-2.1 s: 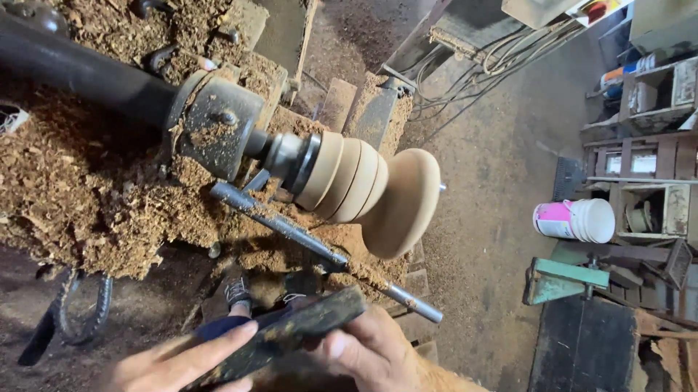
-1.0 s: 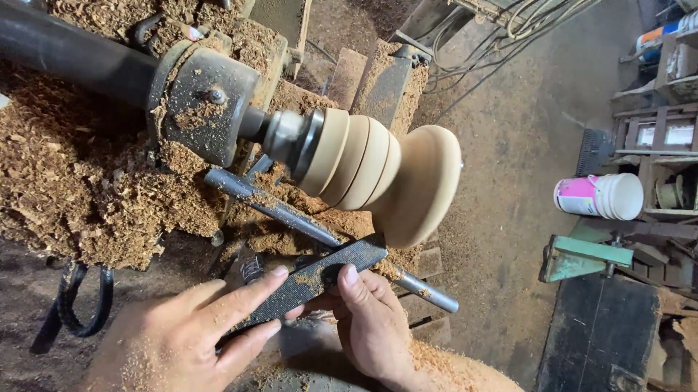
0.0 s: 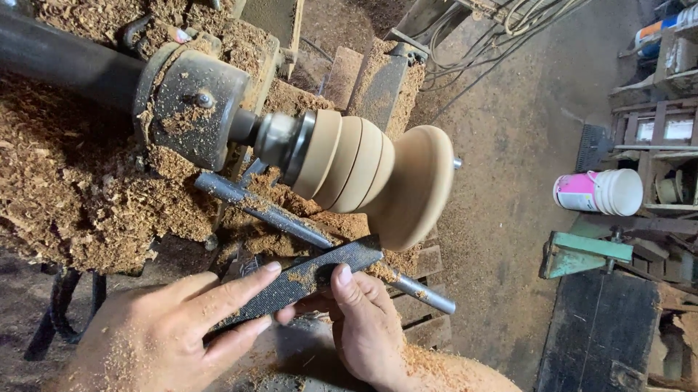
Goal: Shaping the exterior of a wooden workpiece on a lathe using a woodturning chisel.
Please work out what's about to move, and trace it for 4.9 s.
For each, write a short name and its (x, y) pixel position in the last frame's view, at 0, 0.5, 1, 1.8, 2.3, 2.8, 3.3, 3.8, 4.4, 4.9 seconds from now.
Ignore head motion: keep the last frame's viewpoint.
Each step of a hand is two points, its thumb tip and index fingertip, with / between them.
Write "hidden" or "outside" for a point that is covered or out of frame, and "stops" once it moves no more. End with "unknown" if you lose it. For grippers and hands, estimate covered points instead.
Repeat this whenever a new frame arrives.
flat steel woodturning chisel: (297, 283) (298, 288) (307, 299) (324, 314) (313, 302) (302, 290) (299, 285) (295, 282) (291, 284) (297, 293)
left hand: (264, 317)/(272, 270) (267, 322)/(274, 277) (278, 339)/(278, 291) (306, 366)/(292, 318) (285, 342)/(283, 297) (264, 328)/(276, 280) (259, 318)/(273, 274) (259, 315)/(272, 267) (254, 321)/(271, 269) (263, 323)/(273, 278)
right hand: (338, 265)/(341, 313) (337, 269)/(297, 307) (340, 279)/(299, 311) (347, 291)/(328, 318) (341, 281)/(324, 302) (334, 275)/(315, 302) (332, 275)/(300, 301) (330, 273)/(303, 297) (328, 272)/(308, 302) (329, 275)/(308, 308)

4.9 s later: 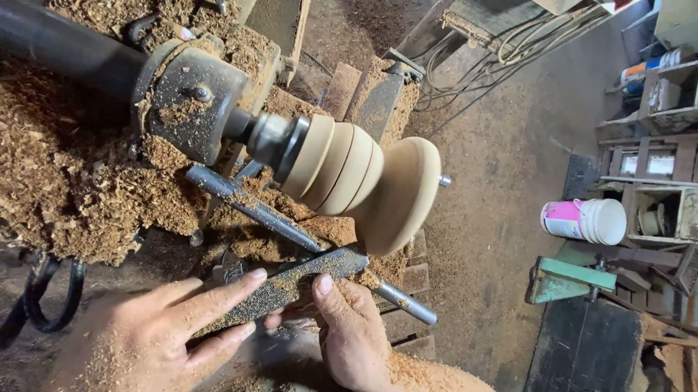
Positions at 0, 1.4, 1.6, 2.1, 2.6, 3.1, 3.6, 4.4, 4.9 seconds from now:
flat steel woodturning chisel: (281, 291) (326, 332) (333, 336) (349, 357) outside outside (459, 321) (386, 247) (370, 256)
thin sawdust-covered turning tool: hidden (195, 280) (195, 280) (195, 280) (195, 280) (195, 280) (195, 280) (195, 280) (207, 263)
left hand: (246, 319)/(259, 274) (300, 370)/(285, 335) (310, 376)/(297, 343) outside/(308, 366) outside/(332, 372) outside outside (203, 364)/(201, 331) (207, 279)/(210, 280)
right hand: (315, 274)/(292, 306) (351, 309)/(326, 306) (355, 315)/(318, 303) (362, 352)/(342, 351) outside outside/(338, 384) (424, 346)/(418, 351) (389, 284)/(389, 288) (351, 386)/(347, 382)

